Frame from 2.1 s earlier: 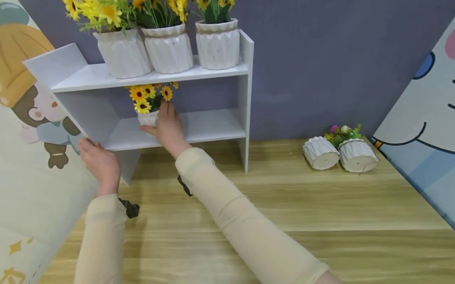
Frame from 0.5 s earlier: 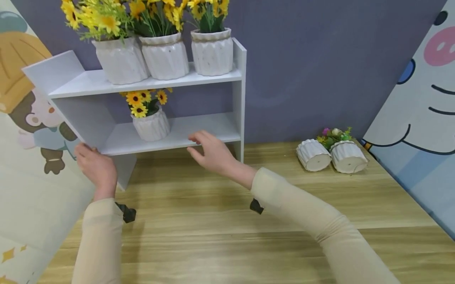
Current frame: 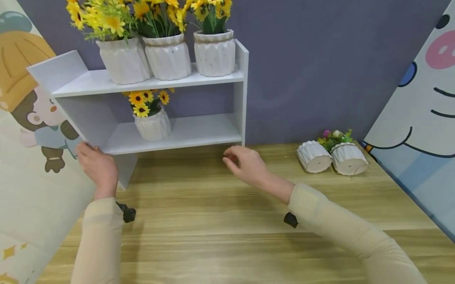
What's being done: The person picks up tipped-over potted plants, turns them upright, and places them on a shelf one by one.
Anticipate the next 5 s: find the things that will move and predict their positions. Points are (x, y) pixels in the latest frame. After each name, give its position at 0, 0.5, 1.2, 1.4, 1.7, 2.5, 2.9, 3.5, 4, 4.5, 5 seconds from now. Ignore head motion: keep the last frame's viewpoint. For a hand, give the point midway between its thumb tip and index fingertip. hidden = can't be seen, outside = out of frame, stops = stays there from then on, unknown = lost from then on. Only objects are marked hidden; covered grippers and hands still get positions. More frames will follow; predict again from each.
white pot with red succulent: (314, 157) (314, 157) (314, 157) (314, 157) (317, 151) (313, 154) (312, 153) (306, 156) (301, 159) (296, 158) (298, 161)
left hand: (88, 146) (86, 144) (83, 132) stops
right hand: (225, 158) (254, 164) (286, 160) (294, 157) (302, 156) (306, 149) (307, 152) (308, 158) (304, 160) stops

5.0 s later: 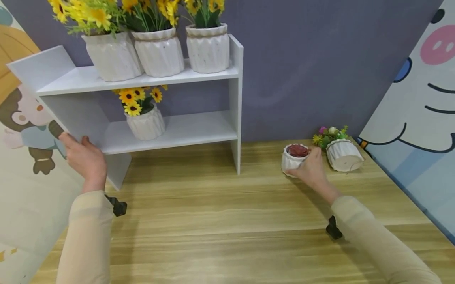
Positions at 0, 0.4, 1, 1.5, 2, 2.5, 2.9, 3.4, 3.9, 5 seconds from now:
white pot with red succulent: (295, 159) (295, 161) (291, 164) (280, 173) (256, 179) (220, 168) (200, 149) (191, 132) (189, 126) (173, 115)
right hand: (301, 160) (302, 161) (297, 163) (284, 171) (257, 179) (221, 170) (202, 150) (192, 130) (190, 124) (175, 113)

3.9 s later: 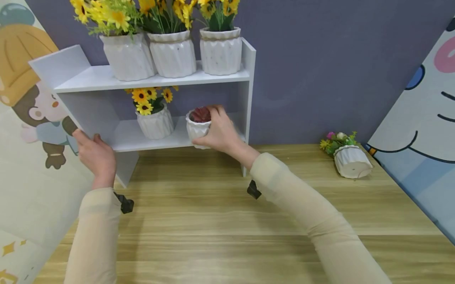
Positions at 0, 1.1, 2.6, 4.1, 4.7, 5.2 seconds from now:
white pot with red succulent: (199, 126) (183, 116) stops
right hand: (199, 124) (185, 113) (200, 122) (264, 156) (296, 157) (318, 157)

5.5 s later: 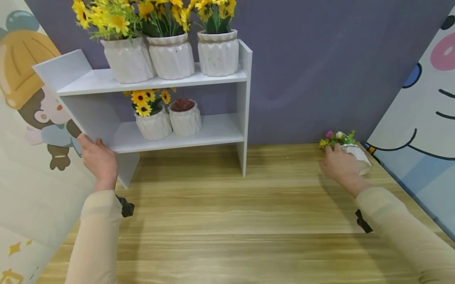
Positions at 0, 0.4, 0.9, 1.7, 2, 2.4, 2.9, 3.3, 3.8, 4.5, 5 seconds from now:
white pot of multicolored flowers: (349, 151) (346, 149) (343, 150) (335, 156) (326, 158) (320, 161) (315, 160) (318, 158) (327, 162) (339, 174) (338, 175)
right hand: (329, 156) (340, 154) (340, 153) (338, 160) (336, 164) (331, 167) (325, 166) (327, 168) (337, 165) (338, 174) (338, 176)

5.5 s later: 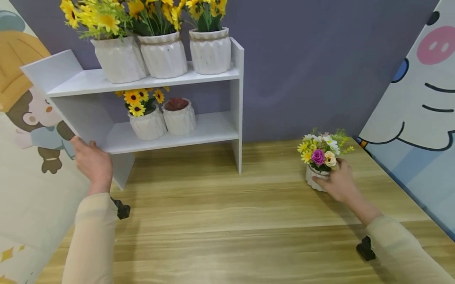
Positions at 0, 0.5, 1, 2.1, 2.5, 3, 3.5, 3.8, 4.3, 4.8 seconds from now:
white pot of multicolored flowers: (320, 166) (308, 161) (287, 160) (228, 153) (211, 137) (210, 119) (206, 114) (208, 112) (207, 110) (207, 107)
right hand: (325, 169) (313, 165) (291, 164) (237, 158) (222, 143) (217, 123) (213, 117) (214, 112) (212, 106) (212, 107)

